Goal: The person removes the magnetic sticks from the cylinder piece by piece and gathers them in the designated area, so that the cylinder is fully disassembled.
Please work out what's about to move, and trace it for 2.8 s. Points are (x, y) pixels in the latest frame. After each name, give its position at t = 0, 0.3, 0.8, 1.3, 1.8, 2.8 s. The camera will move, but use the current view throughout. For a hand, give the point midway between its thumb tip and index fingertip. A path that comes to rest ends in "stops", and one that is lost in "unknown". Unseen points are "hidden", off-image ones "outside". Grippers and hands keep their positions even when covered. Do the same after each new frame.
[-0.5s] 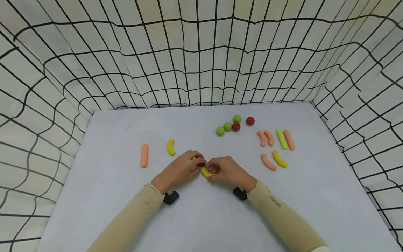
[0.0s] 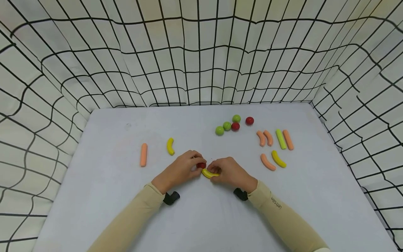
yellow curved magnetic stick: (208, 174) (212, 174) (230, 166) (248, 163) (253, 162) (255, 165)
red magnetic ball: (201, 165) (202, 166) (202, 166) (202, 165) (202, 165) (209, 152)
left hand: (195, 166) (197, 166) (197, 166) (197, 166) (197, 166) (204, 152)
right hand: (202, 175) (206, 175) (224, 167) (241, 164) (246, 164) (253, 160)

